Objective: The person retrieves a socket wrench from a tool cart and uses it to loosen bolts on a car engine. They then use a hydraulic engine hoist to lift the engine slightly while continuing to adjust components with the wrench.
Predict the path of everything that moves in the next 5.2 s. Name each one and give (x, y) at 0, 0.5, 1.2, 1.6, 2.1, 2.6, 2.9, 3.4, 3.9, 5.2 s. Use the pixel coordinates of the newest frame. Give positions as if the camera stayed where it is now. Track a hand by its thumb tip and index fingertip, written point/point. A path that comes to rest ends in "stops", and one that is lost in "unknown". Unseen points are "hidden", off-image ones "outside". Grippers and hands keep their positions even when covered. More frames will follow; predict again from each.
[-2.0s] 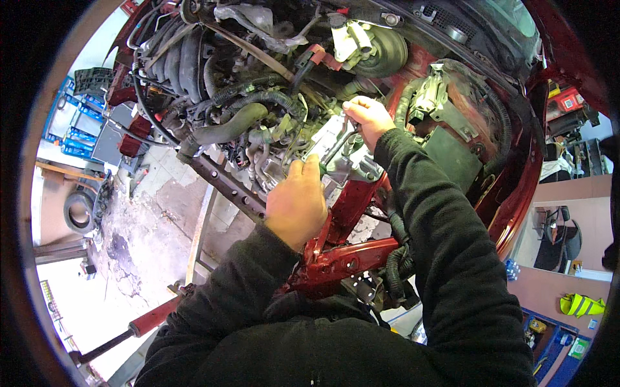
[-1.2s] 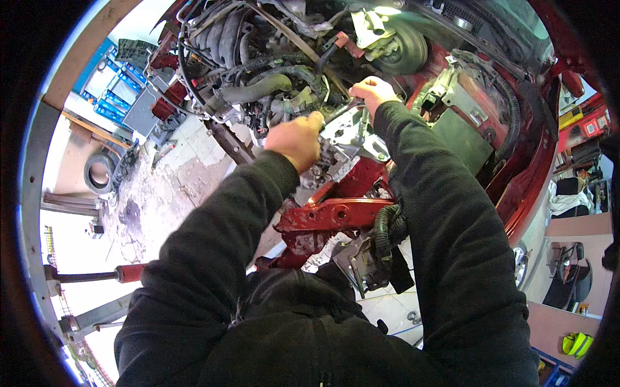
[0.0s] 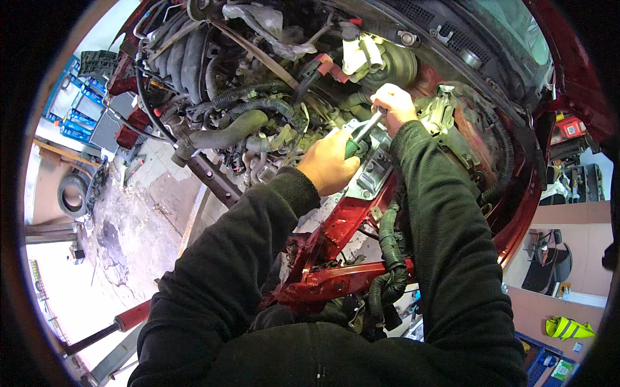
green-handled ratchet wrench: (359, 134) (366, 139) (341, 101) (343, 105) (347, 105) (361, 121) (342, 107) (354, 126) (360, 126) (355, 125)
left hand: (354, 159)/(349, 144) (347, 163)/(348, 141) (317, 114)/(316, 104) (322, 114)/(319, 107) (328, 113)/(330, 105) (342, 141)/(347, 129) (322, 115)/(327, 106) (347, 148)/(355, 131) (354, 154)/(355, 133) (343, 145)/(342, 133)
right hand: (373, 98)/(377, 100) (382, 103)/(385, 105) (381, 116)/(387, 109) (382, 114)/(386, 107) (382, 112)/(386, 102) (378, 112)/(378, 109) (369, 97)/(372, 101) (360, 96)/(365, 98) (367, 88)/(367, 96) (379, 92)/(378, 93)

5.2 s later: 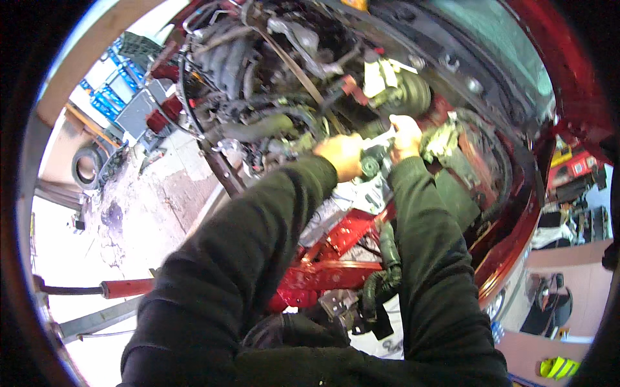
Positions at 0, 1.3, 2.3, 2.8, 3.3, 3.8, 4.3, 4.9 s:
green-handled ratchet wrench: (369, 143) (187, 365) outside hidden hidden hidden hidden hidden
car engine and transmission: (254, 102) (254, 102) (254, 102) (254, 102) (254, 102) (254, 102) (274, 122) (304, 138)
left hand: (356, 158)/(356, 148) (204, 374)/(200, 368) outside outside (202, 357)/(194, 349) (235, 272)/(232, 262) (294, 190)/(291, 196) (300, 190)/(295, 199)
right hand: (394, 117)/(393, 117) (180, 359)/(156, 345) (241, 341)/(238, 333) (280, 355)/(280, 344) (341, 321)/(350, 312) (386, 177)/(391, 168) (384, 177)/(392, 166) (391, 172)/(396, 162)

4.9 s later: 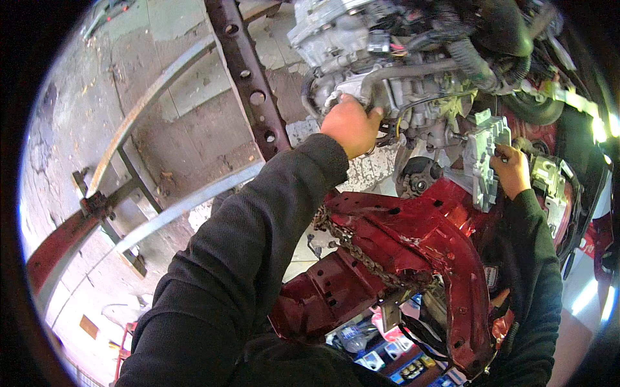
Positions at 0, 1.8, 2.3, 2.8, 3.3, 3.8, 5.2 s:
car engine and transmission: (426, 44) outside stops
left hand: (377, 108)/(349, 113) (192, 331)/(186, 327) outside outside outside outside outside
right hand: (490, 159)/(494, 148) (454, 78)/(458, 68) unknown

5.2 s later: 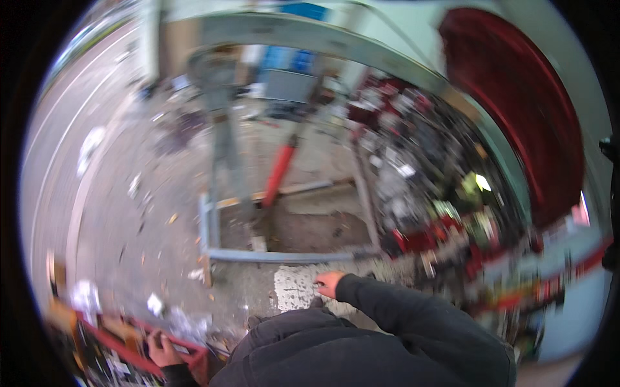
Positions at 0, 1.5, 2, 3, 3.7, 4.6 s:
long chrome breaker bar: hidden (153, 350) (160, 351) (262, 297) (290, 240) (309, 190)
left hand: (165, 334)/(160, 328) (166, 343)/(165, 350) (173, 351)/(173, 356) (283, 339)/(281, 342) (301, 279)/(297, 282) (304, 184)/(306, 186)
right hand: (320, 289)/(318, 281) (381, 295)/(382, 292) (378, 300)/(379, 298) (324, 307)/(322, 302) (382, 302)/(381, 297) (460, 219)/(457, 216)

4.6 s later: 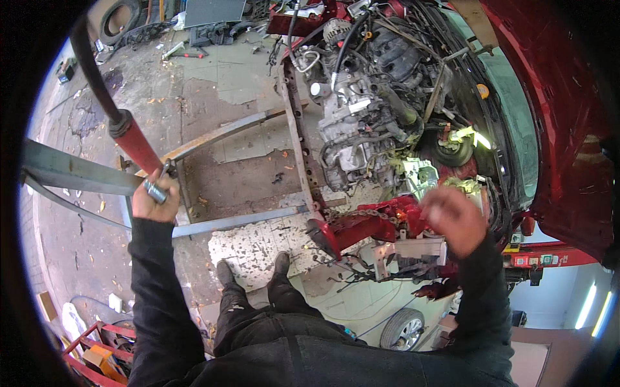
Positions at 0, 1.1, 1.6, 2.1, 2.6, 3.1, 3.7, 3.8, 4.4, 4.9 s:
long chrome breaker bar: (160, 182) (175, 224) (177, 230) (174, 232) (171, 229) (167, 227) (170, 257) (176, 245) (174, 239) (167, 225)
car engine and transmission: (373, 97) (378, 102) (377, 112) (371, 114) (371, 115) (371, 115) (363, 120) stops
left hand: (155, 171)/(157, 176) (198, 261)/(195, 257) (203, 260)/(201, 256) (203, 262)/(201, 258) (201, 264)/(198, 259) (200, 262)/(196, 260) (194, 261)/(191, 260) (202, 260)/(196, 259) (192, 251)/(189, 249) (200, 259)/(195, 256)
right hand: (433, 216)/(428, 205) (413, 141)/(418, 141) (422, 145)/(426, 138) (407, 136)/(427, 125) (409, 137)/(428, 122) (412, 138)/(425, 126) stops

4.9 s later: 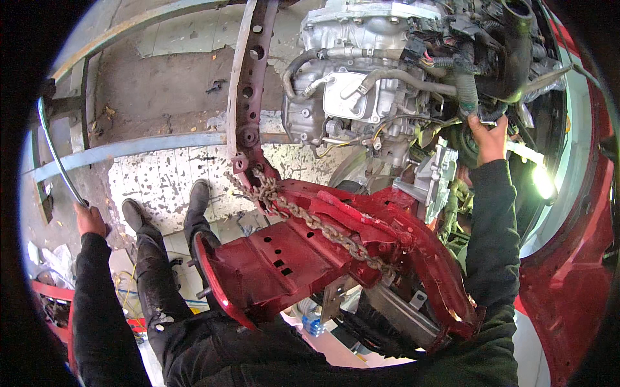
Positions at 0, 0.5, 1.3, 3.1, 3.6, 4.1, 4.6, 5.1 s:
long chrome breaker bar: (55, 160) (47, 149) (53, 149) (98, 196) (108, 193) (89, 211) (71, 230) (70, 176)
car engine and transmission: (412, 44) (407, 44) (409, 45) (398, 18) stops
left hand: (88, 207)/(84, 202) (82, 207)/(78, 201) (92, 205)/(85, 198) (113, 224)/(112, 223) (118, 194)/(117, 198) (103, 212)/(105, 205) (84, 229)/(76, 222) (79, 179)/(72, 172)

